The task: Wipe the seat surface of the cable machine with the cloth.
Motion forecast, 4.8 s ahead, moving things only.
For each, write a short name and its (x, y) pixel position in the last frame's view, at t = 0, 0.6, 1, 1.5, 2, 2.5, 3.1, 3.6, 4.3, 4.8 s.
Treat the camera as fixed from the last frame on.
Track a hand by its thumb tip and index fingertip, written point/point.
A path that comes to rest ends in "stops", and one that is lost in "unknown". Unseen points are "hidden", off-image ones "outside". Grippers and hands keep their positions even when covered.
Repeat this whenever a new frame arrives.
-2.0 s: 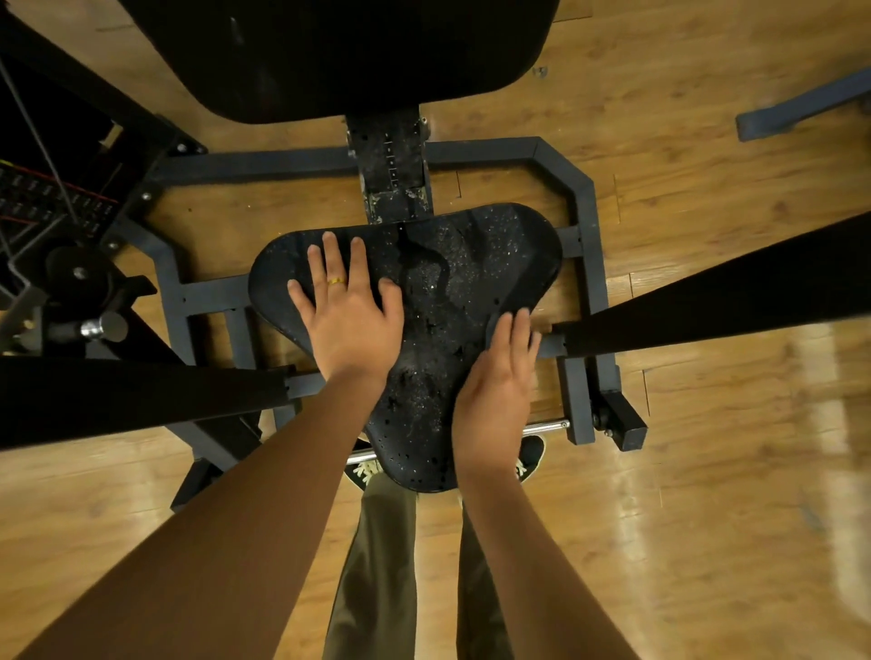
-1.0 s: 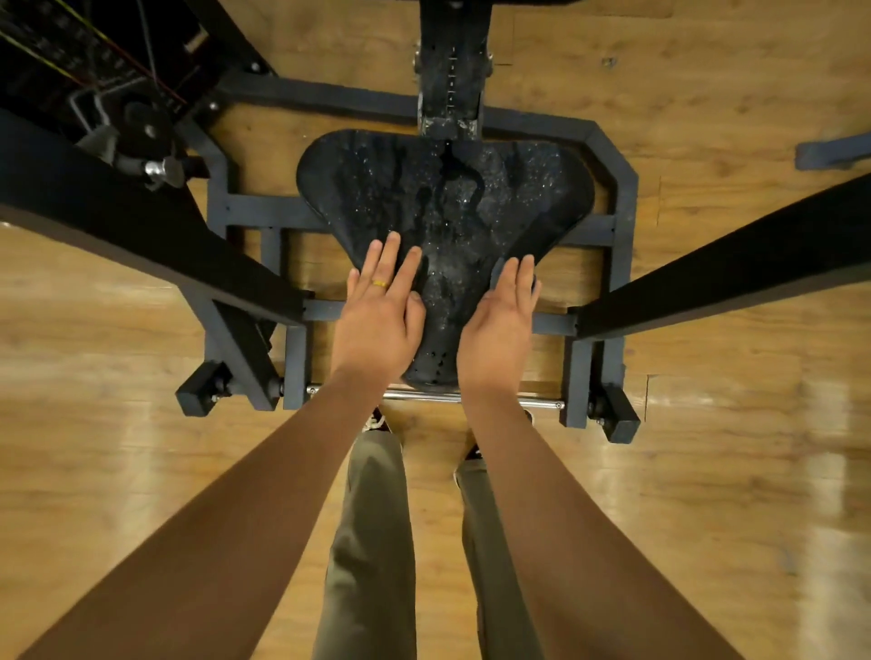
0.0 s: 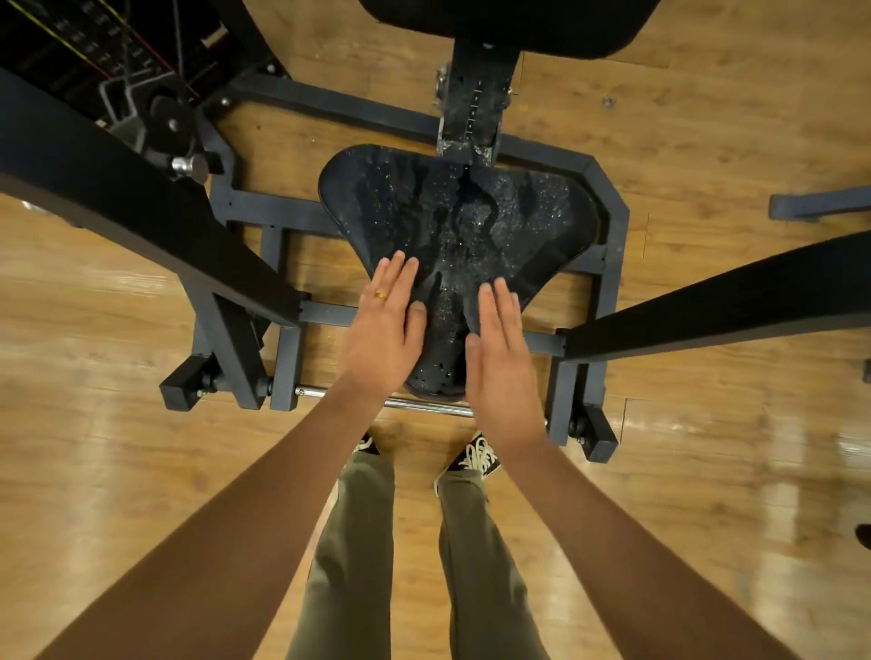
small blue-grey cloth: (472, 310) hidden hidden hidden hidden hidden (363, 251) (348, 187) (378, 172) (394, 175)
left hand: (413, 302)/(408, 260) (495, 333)/(485, 274) (458, 400)/(480, 343) (431, 356)/(409, 325) (397, 310)/(381, 287) (397, 297)/(389, 273) (348, 210)/(345, 188) (349, 141)/(355, 128) (419, 157)/(437, 156) (442, 165)/(460, 159)
right hand: (471, 337)/(485, 288) (523, 233)/(524, 204) (498, 230)/(503, 202) (498, 232)/(505, 200) (490, 234)/(506, 202) stops

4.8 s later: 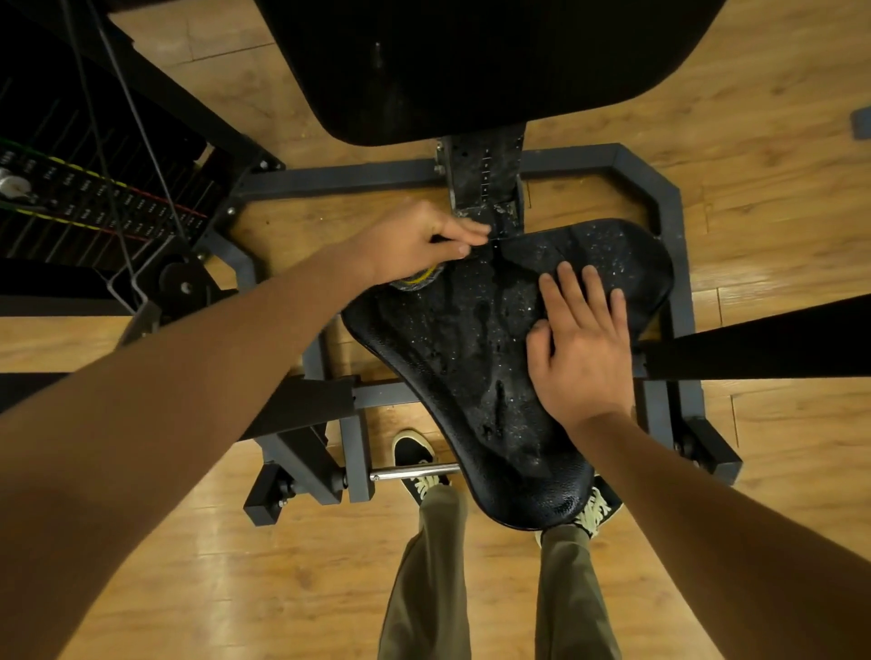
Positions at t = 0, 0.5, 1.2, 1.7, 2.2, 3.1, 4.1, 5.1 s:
small blue-grey cloth: (416, 278) (424, 272) (445, 268) (385, 248) hidden hidden hidden hidden
left hand: (466, 253)/(484, 237) (477, 246)/(494, 232) (488, 247)/(509, 231) (376, 266)/(374, 234) (378, 280)/(386, 250) (394, 265)/(399, 238) (408, 280)/(416, 256) (430, 330)/(435, 307)

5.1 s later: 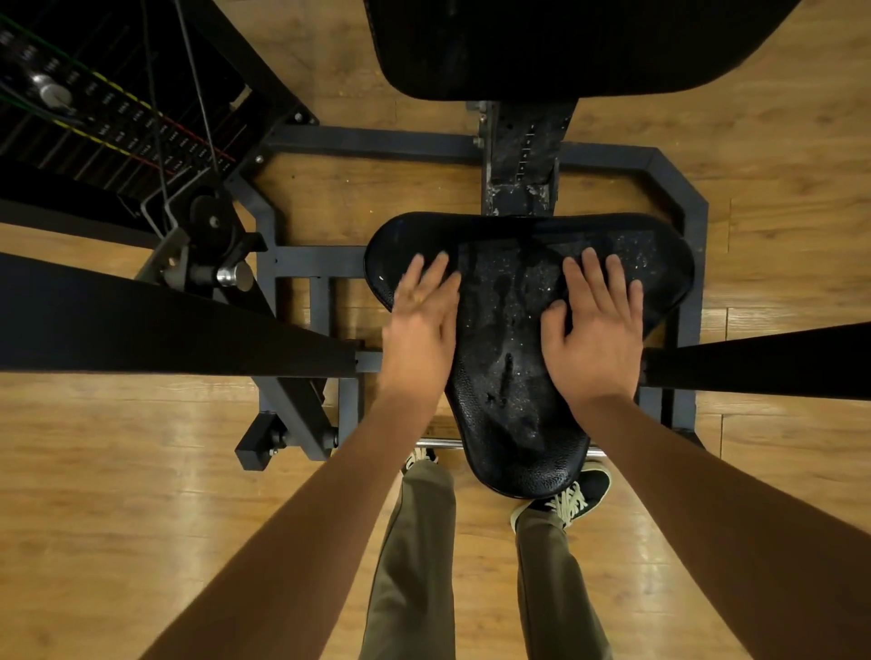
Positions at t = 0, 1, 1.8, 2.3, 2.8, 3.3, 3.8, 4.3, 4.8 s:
left hand: (449, 296)/(457, 275) (457, 249)/(463, 226) (459, 314)/(467, 290) (473, 286)/(481, 261) (496, 244)/(503, 223) (506, 233)/(512, 207) (517, 247)/(524, 222) (521, 279)/(523, 256) (420, 252)/(402, 218)

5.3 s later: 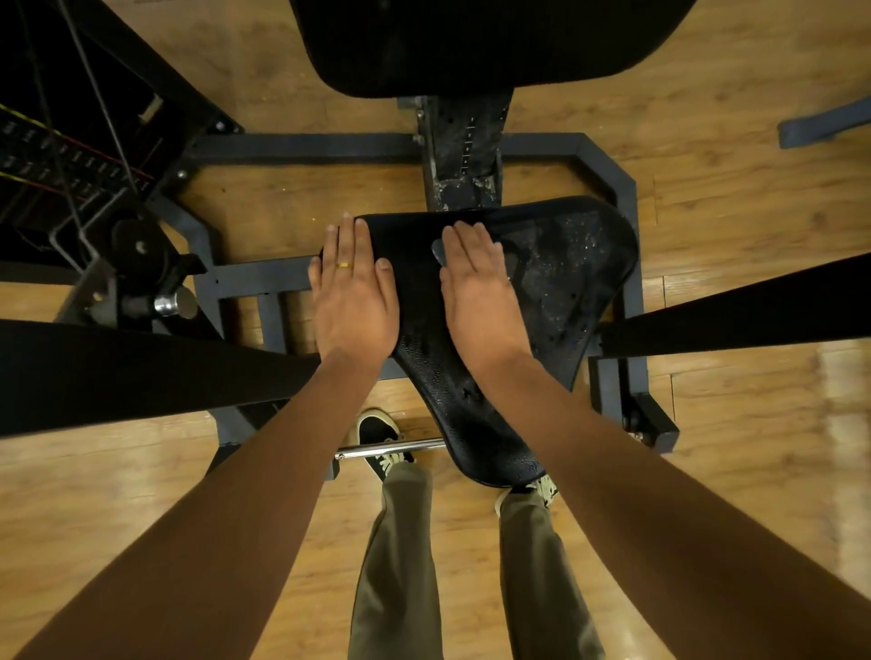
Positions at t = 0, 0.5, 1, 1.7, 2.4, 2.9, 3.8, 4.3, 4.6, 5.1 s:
small blue-grey cloth: (441, 253) (450, 248) (456, 233) (474, 264) (488, 222) (506, 212) (529, 258) (539, 265) (551, 224) (568, 206)
left hand: (375, 259)/(353, 223) (392, 254)/(357, 222) stops
right hand: (454, 274)/(457, 232) (463, 270)/(468, 225) (476, 262)/(479, 208) (496, 287)/(496, 232) (512, 241)/(513, 188) (529, 234)/(533, 180) (550, 276)/(554, 227) (563, 283)/(565, 237) (571, 253)/(579, 203) (584, 225)/(598, 180)

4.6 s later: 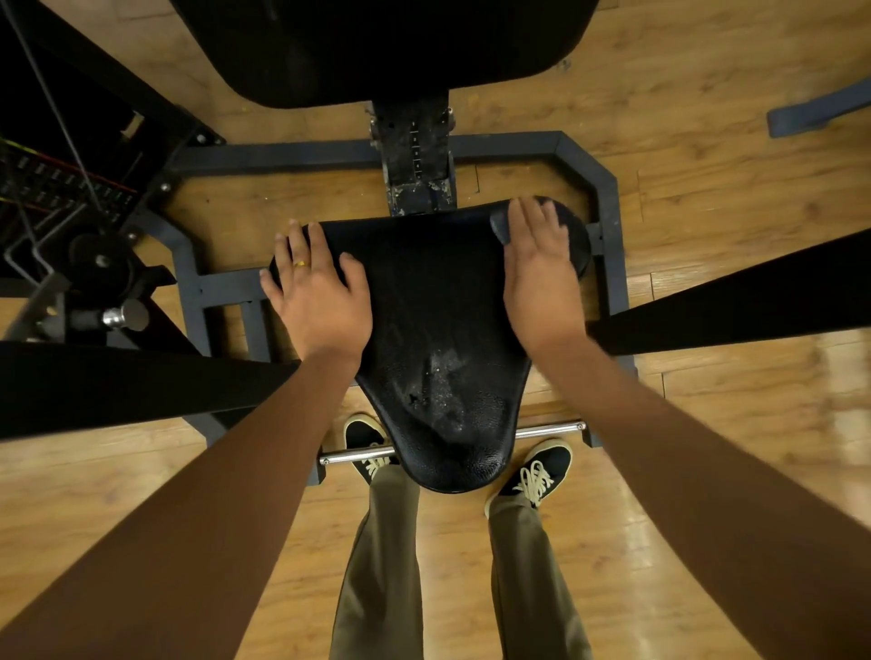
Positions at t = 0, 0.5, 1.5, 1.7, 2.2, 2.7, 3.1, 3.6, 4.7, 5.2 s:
small blue-grey cloth: (501, 225) (518, 206) (519, 322) (529, 268) (479, 354) (446, 415) (462, 319) (443, 303) hidden (378, 445)
left hand: (339, 255)/(307, 226) (338, 254)/(308, 225) (346, 257)/(321, 223) (364, 269)/(342, 228) stops
right hand: (520, 253)/(525, 203) (532, 225)/(544, 179) (522, 338)/(549, 301) (538, 283)/(559, 250) (489, 370)/(505, 334) (455, 445)/(464, 395) (470, 348)/(481, 311) (462, 327)/(463, 287) (452, 475)/(426, 432) (433, 467)/(389, 427)

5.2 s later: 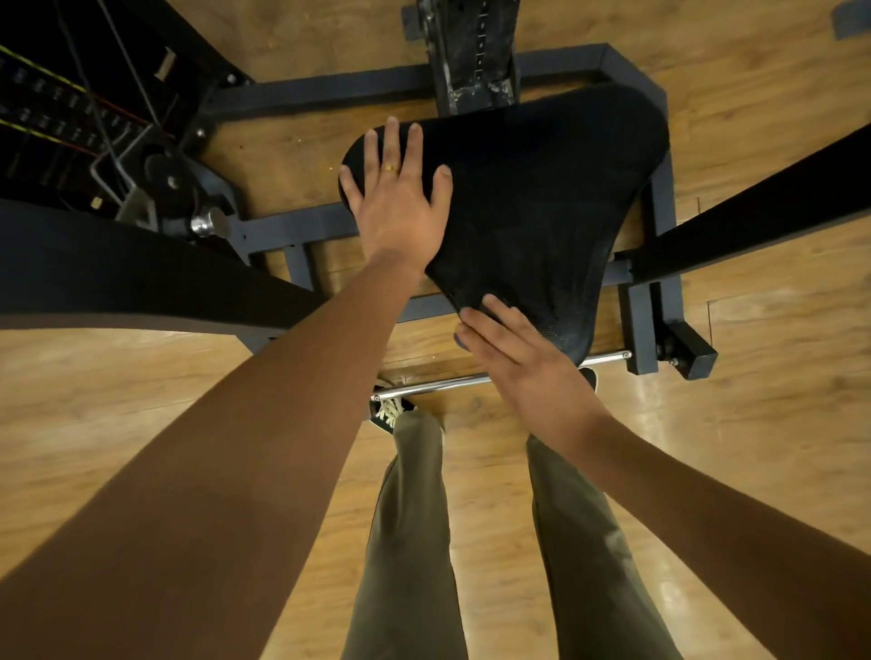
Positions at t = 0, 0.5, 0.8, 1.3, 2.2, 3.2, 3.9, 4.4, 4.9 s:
small blue-grey cloth: (460, 340) (523, 194) (452, 81) (399, 123) (562, 87) (652, 85) (668, 139) (650, 187) (615, 264)
left hand: (438, 168)/(412, 132) (437, 178)/(399, 148) stops
right hand: (514, 361)/(471, 321) (540, 200)/(534, 167) (456, 80)/(438, 61) (387, 109)/(361, 120) (539, 81)/(512, 92) (662, 84)/(655, 63) (673, 141)/(678, 124) (665, 175)/(676, 163) (623, 259)/(626, 235)

